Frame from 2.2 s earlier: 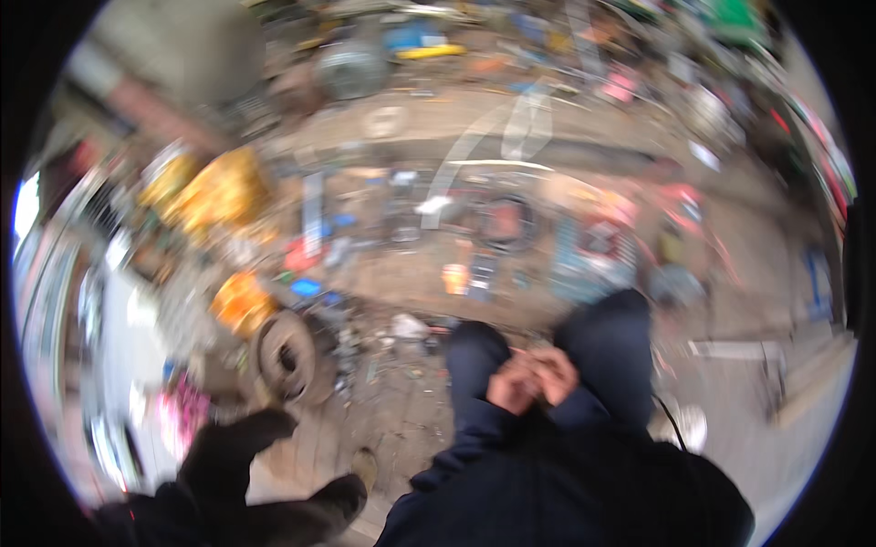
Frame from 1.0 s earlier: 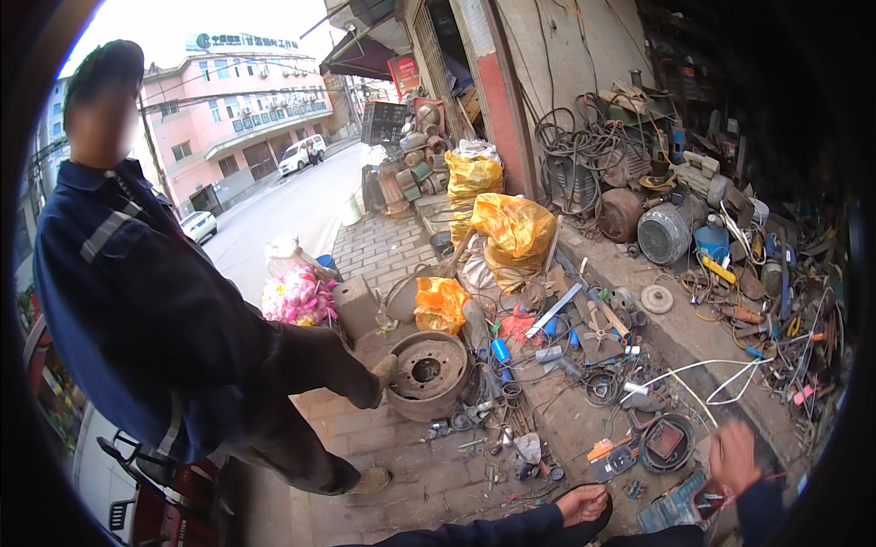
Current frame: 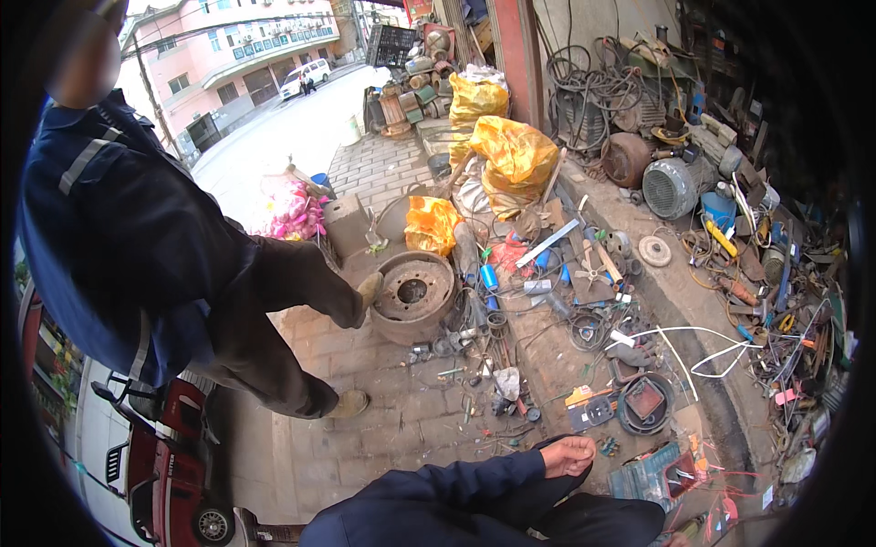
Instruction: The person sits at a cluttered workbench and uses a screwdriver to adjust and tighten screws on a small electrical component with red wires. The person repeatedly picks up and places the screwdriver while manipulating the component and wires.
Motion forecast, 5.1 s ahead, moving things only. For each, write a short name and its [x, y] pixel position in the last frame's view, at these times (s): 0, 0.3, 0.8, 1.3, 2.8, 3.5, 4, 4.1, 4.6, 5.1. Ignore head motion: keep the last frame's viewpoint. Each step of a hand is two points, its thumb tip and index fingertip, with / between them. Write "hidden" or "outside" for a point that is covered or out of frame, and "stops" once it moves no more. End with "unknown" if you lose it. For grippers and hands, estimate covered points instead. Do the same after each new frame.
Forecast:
left hand: [590, 451]/[586, 456] [596, 477]/[585, 490] [594, 498]/[577, 510] [573, 478]/[565, 481] [586, 422]/[582, 425] [594, 412]/[590, 420] [588, 416]/[587, 420] [582, 409]/[580, 417] [557, 401]/[548, 423] [426, 479]/[421, 477]
right hand: [670, 546]/[666, 540] [624, 509]/[632, 499] [590, 511]/[590, 508] [599, 542]/[605, 538] [594, 543]/[590, 542] outside/[589, 546] [617, 540]/[614, 537] [632, 531]/[627, 528] [709, 389]/[706, 394] [716, 302]/[713, 313]

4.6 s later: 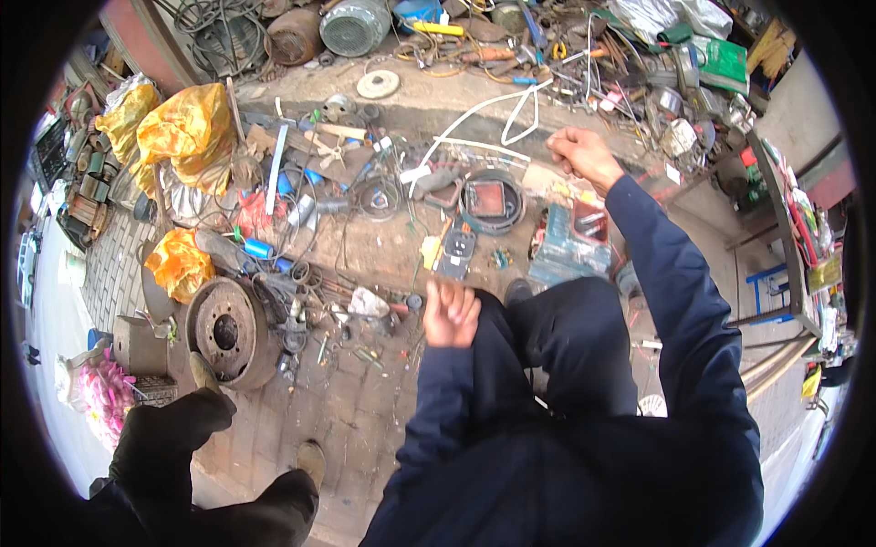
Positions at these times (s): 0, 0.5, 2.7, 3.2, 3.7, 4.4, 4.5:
left hand: [425, 283]/[441, 306] [423, 435]/[419, 437] [449, 450]/[451, 461] [445, 445]/[447, 455] [443, 448]/[444, 459] [389, 416]/[394, 425] [396, 425]/[403, 434]
right hand: [550, 142]/[550, 148] [477, 76]/[482, 86] unknown

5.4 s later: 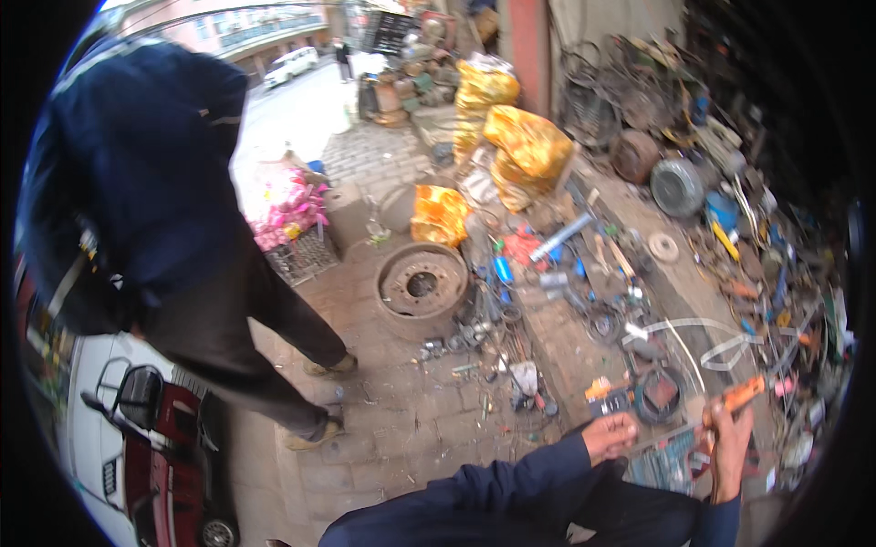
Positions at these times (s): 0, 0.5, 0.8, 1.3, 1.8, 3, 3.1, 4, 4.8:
orange-handled screwdriver: [725, 405] [728, 460] [733, 485] [730, 500] [725, 502] [762, 449] [762, 448] [759, 444] [742, 442]
left hand: [633, 427]/[632, 433] [636, 464]/[635, 468] [651, 479]/[647, 483] [658, 488]/[655, 492] [657, 492]/[652, 493] [710, 427]/[709, 429] [711, 422]/[711, 427] [689, 424]/[683, 434] [680, 446]/[667, 451]
right hand: [719, 402]/[725, 390] [739, 449]/[743, 440] [743, 478]/[748, 469] [743, 495]/[746, 488] [737, 497]/[740, 492] [784, 443]/[786, 442] [783, 444]/[785, 442] [775, 437]/[779, 437] [751, 434]/[756, 435]

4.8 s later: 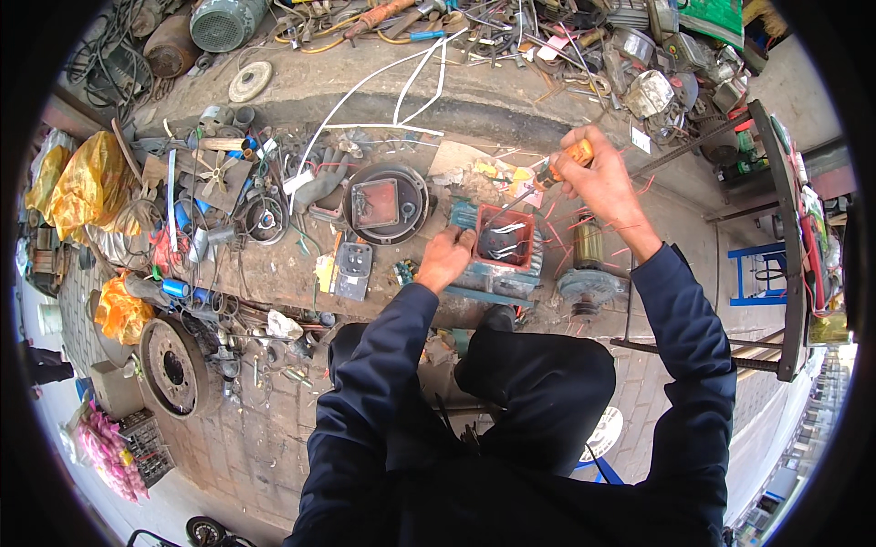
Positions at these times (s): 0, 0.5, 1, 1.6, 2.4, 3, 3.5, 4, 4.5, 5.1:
orange-handled screwdriver: [550, 174] [544, 176] [518, 170] [506, 160] [517, 164] [528, 166] [542, 163] hidden hidden hidden
left hand: [469, 231]/[465, 244] [469, 229]/[463, 248] [473, 231]/[467, 244] [476, 232]/[468, 241] [479, 231]/[470, 237] [478, 230]/[467, 240] [491, 220]/[480, 225] [466, 196]/[472, 199] [463, 196]/[472, 198] [469, 200]/[480, 208]
right hand: [554, 156]/[565, 147] [547, 158]/[559, 146] [514, 182]/[513, 161] [500, 167]/[500, 144] [508, 156]/[528, 131] [515, 161]/[527, 127] [555, 147]/[556, 117] [556, 125]/[554, 97] [570, 107]/[568, 81] [570, 106]/[571, 84]

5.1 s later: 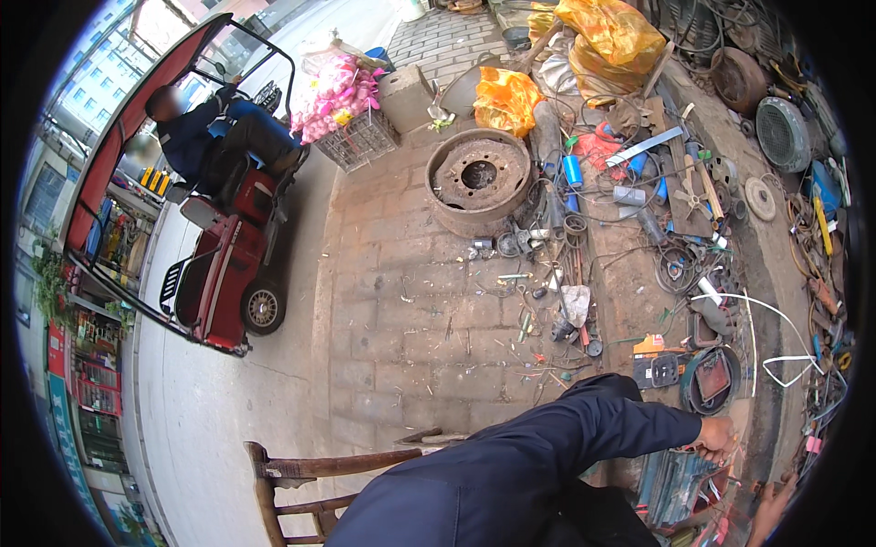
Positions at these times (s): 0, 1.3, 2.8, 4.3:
orange-handled screwdriver: hidden [753, 484] outside outside
left hand: [726, 450]/[720, 460] [731, 448]/[712, 458] [684, 525]/[668, 529] [681, 526]/[684, 528]
right hand: [777, 481]/[791, 473] [760, 482]/[770, 487] [674, 538]/[675, 540] unknown

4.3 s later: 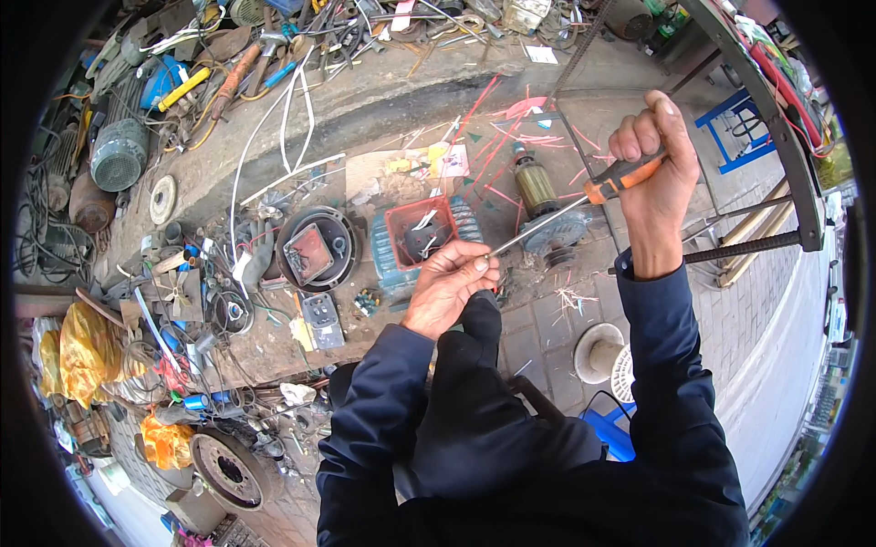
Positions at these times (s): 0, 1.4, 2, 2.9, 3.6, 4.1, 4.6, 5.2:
orange-handled screwdriver: [600, 190] [595, 194] [586, 184] [514, 152] [498, 149] [485, 149] stops
red lead wires: [476, 108] [476, 108] [476, 108] [346, 144] [434, 112] stops
left hand: [479, 262]/[485, 251] [481, 253]/[482, 241] [465, 278]/[458, 264] [413, 218]/[407, 217] [430, 267]/[403, 197] [435, 263]/[405, 201] [426, 268]/[403, 203] [424, 264]/[400, 205]
right hand: [667, 110]/[644, 93] [616, 160]/[623, 148] [607, 151]/[613, 140] [521, 119]/[531, 105] [498, 122]/[511, 105] [481, 124]/[496, 101] stops

